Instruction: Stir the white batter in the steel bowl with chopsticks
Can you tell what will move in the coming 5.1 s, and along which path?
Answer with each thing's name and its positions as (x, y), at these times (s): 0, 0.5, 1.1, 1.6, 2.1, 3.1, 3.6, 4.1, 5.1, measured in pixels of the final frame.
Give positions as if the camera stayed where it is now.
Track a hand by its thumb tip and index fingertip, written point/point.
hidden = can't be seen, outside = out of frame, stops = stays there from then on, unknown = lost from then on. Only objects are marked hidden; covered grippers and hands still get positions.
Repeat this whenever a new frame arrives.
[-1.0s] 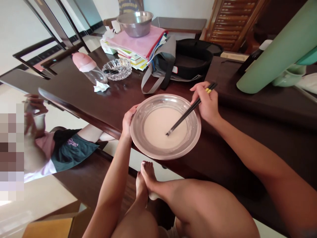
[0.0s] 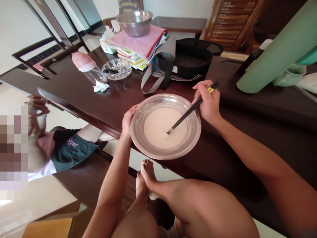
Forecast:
pair of black chopsticks with gold bands: (193, 108) (190, 101) (189, 108) (199, 102) (189, 108) (186, 108) (195, 101) (187, 107) (190, 107)

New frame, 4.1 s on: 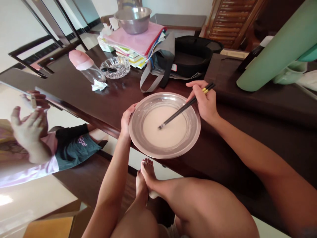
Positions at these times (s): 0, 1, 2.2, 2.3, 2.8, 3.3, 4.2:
pair of black chopsticks with gold bands: (187, 106) (189, 106) (200, 104) (189, 107) (195, 101) (188, 110) (196, 100)
right hand: (200, 82)/(192, 85) (202, 81)/(193, 84) (205, 79)/(196, 84) (201, 82)/(191, 85) (203, 82)/(194, 87) (199, 84)/(190, 87) (204, 81)/(196, 84)

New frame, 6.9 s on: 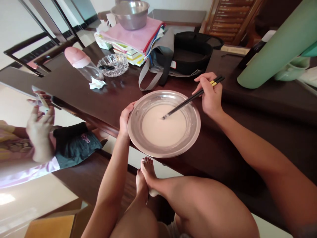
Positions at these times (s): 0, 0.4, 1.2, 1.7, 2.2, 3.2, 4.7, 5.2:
pair of black chopsticks with gold bands: (193, 98) (193, 100) (185, 106) (197, 96) (188, 105) (190, 104) (189, 99) (193, 103)

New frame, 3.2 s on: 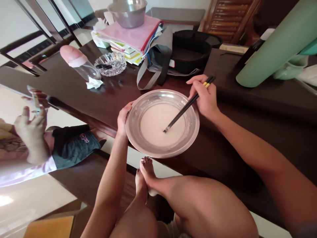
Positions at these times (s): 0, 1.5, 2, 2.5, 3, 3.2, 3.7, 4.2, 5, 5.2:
pair of black chopsticks with gold bands: (189, 104) (188, 98) (192, 102) (189, 97) (193, 101) (190, 97) (190, 104) (188, 101) (196, 98) (186, 99)

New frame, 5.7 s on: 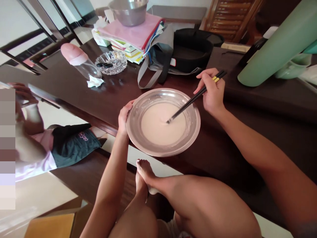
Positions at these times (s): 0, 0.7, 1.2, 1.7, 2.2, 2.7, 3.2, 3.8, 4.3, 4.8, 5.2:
pair of black chopsticks with gold bands: (196, 97) (194, 99) (187, 99) (196, 97) (186, 99) (195, 99) (185, 99) (185, 104) (194, 97) (184, 102) (186, 98)
right hand: (202, 74)/(194, 80) (201, 75)/(193, 80) (198, 76)/(190, 80) (202, 74)/(194, 80) (199, 77)/(190, 78) (200, 76)/(192, 80) (197, 77)/(188, 80) (197, 77)/(189, 82) (199, 76)/(192, 82) (197, 78)/(188, 81) (197, 77)/(189, 81)

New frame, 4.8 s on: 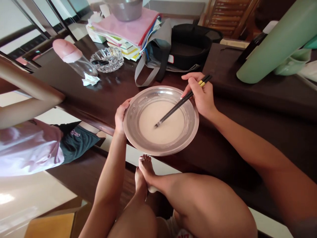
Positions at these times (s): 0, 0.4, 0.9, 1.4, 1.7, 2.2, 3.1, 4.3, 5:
pair of black chopsticks with gold bands: (183, 100) (185, 97) (192, 99) (184, 97) (184, 99) (194, 91) (185, 95) (191, 98) (186, 102)
right hand: (196, 75)/(187, 78) (196, 75)/(188, 78) (199, 73)/(190, 80) (197, 75)/(188, 76) (197, 74)/(189, 75) (201, 70)/(193, 76) (198, 73)/(189, 79) (206, 65)/(196, 74) (197, 72)/(188, 78)

